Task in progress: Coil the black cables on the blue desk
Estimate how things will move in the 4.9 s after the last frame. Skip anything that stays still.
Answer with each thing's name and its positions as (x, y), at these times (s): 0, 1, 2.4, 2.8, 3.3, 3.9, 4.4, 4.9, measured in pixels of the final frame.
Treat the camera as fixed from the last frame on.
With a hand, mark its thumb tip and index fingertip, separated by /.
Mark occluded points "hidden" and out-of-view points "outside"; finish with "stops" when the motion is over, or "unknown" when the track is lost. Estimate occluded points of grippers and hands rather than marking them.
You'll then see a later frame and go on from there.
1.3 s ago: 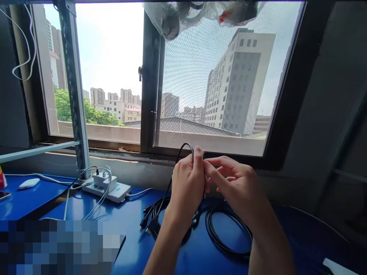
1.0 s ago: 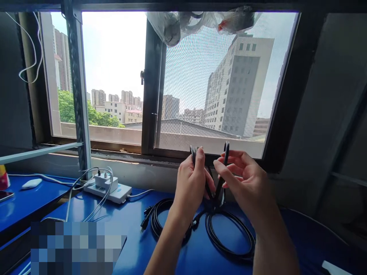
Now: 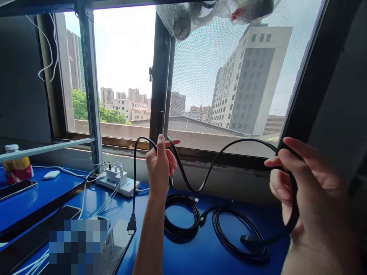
black cable: (215, 162) (196, 165) (223, 163) (218, 165) (218, 166) (219, 171) (230, 157) (201, 157)
left hand: (163, 132)/(180, 142) (205, 140)/(213, 171) (210, 177)/(204, 144) (210, 170)/(206, 152) (202, 154)/(203, 157) (210, 154)/(209, 142) (208, 148)/(205, 156) (192, 144)/(179, 161)
right hand: (273, 145)/(274, 142) (201, 158)/(202, 150) (231, 158)/(235, 141) (209, 170)/(214, 141) (216, 163)/(234, 138) (220, 164)/(210, 160) (247, 148)/(242, 144) (211, 160)/(221, 142)

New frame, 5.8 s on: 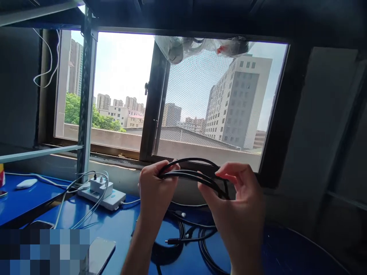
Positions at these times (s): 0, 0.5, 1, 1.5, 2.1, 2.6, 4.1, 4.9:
black cable: (194, 180) (195, 190) (213, 183) (200, 175) (193, 167) (207, 166) (181, 176) (179, 193)
left hand: (176, 166)/(170, 182) (189, 161)/(182, 184) (213, 189)/(201, 208) unknown
right hand: (204, 176)/(214, 174) (193, 183)/(194, 165) (213, 169)/(216, 156) (212, 172)/(210, 169) (201, 174)/(203, 179) (222, 167)/(225, 161) (199, 177)/(194, 210) (181, 175)/(178, 163)

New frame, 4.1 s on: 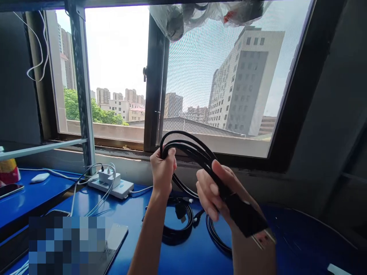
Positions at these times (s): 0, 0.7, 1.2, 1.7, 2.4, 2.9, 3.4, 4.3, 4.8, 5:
black cable: (189, 160) (185, 181) (173, 205) (170, 211) (171, 214) stops
black cable: (221, 234) (221, 234) (221, 234) (221, 234) (221, 234) (235, 216) (251, 196) (208, 167) (225, 155) (230, 154)
left hand: (174, 148)/(170, 159) (171, 164)/(178, 163) (170, 193)/(165, 192) (169, 189)/(165, 188) (181, 183)/(176, 179) unknown
right hand: (211, 160)/(204, 196) (187, 163)/(183, 150) (177, 188)/(175, 184) (174, 196)/(176, 193) (213, 197)/(215, 199) (214, 194)/(213, 195) (240, 159)/(229, 156) (252, 142)/(238, 153) (308, 150)/(281, 157) (299, 152)/(277, 163)

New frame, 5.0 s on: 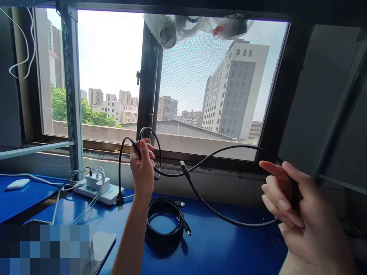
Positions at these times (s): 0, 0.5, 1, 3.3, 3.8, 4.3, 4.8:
black cable: (206, 160) (223, 169) (213, 170) (204, 170) (201, 163) (199, 154) (203, 170)
left hand: (142, 139)/(149, 136) (141, 139)/(149, 139) (136, 143)/(139, 148) (198, 174)/(195, 166) (203, 165)/(215, 179) (178, 147)/(183, 158) (175, 161)/(181, 159)
right hand: (274, 157)/(257, 167) (270, 157)/(257, 170) (287, 157)/(265, 174) unknown

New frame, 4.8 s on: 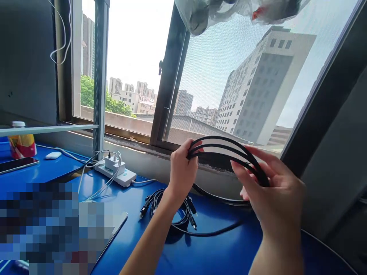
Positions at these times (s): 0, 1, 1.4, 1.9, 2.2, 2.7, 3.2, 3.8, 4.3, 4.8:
black cable: (227, 168) (229, 162) (244, 162) (222, 164) (219, 169) (216, 183) (218, 178) (220, 184) (216, 181) (204, 180)
left hand: (192, 155)/(200, 154) (226, 166)/(228, 195) (226, 158)/(221, 155) (200, 147)/(202, 145) (207, 148)/(202, 156) (198, 145)/(187, 181) (207, 141)/(206, 156) (211, 160)/(206, 140) (208, 159)/(214, 149) (200, 158)/(205, 153)
right hand: (229, 161)/(239, 147) (238, 158)/(239, 156) (292, 151)/(290, 157) (240, 146)/(254, 139) (233, 151)/(234, 143) (233, 156)/(228, 152) (231, 152)/(235, 149) (236, 156)/(229, 153) (227, 157)/(224, 154) (217, 156)/(214, 155)

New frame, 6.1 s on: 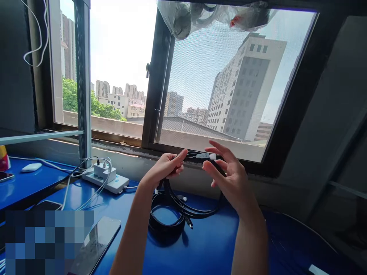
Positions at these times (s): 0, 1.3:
black cable: (194, 182) (186, 170)
left hand: (192, 148)/(177, 168) (176, 150)/(168, 162)
right hand: (203, 159)/(204, 143) (198, 158)/(204, 155)

